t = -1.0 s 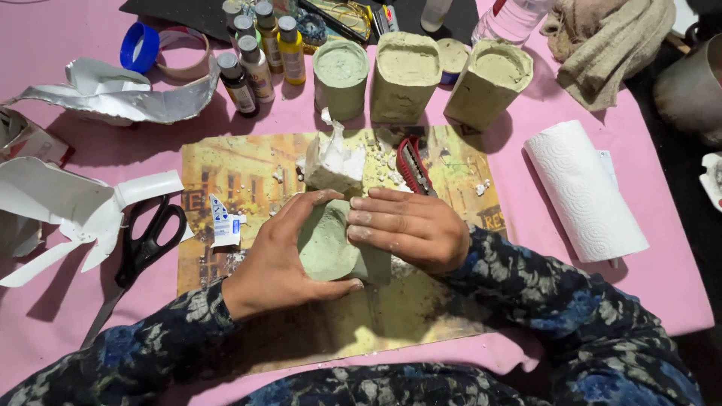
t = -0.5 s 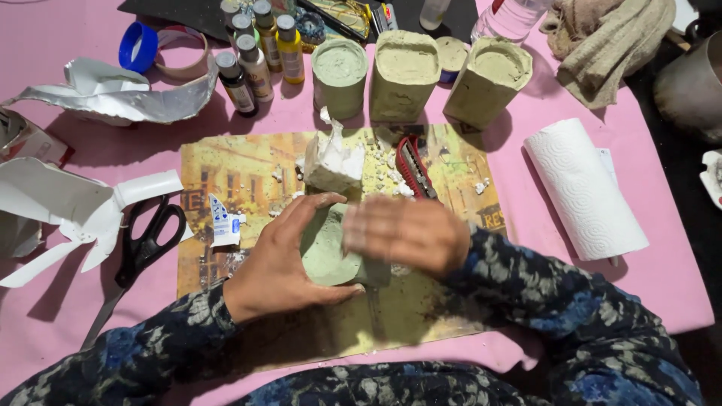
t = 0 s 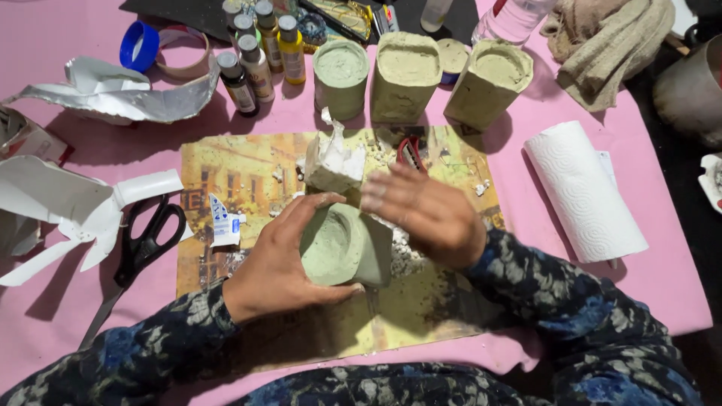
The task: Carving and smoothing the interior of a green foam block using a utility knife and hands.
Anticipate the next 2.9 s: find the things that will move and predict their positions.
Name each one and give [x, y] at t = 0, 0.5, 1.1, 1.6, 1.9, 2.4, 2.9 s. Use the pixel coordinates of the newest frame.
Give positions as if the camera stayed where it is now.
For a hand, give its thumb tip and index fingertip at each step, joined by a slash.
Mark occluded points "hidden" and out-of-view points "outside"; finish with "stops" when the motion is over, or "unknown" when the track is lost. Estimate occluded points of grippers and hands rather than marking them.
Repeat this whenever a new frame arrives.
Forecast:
pale green block with hollowed top: [344, 245] [338, 235] [337, 234] [337, 231] [315, 228] [320, 230] [328, 231]
left hand: [353, 291]/[341, 200] [352, 276]/[335, 193] [350, 271]/[329, 188] [348, 265]/[329, 188] [336, 271]/[303, 182] [342, 267]/[323, 180] [338, 275]/[352, 218]
right hand: [387, 204]/[368, 194] [389, 227]/[371, 209] [373, 220]/[355, 186] [364, 199]/[348, 176] [399, 195]/[387, 178] [386, 196]/[387, 193] [393, 188]/[392, 184]

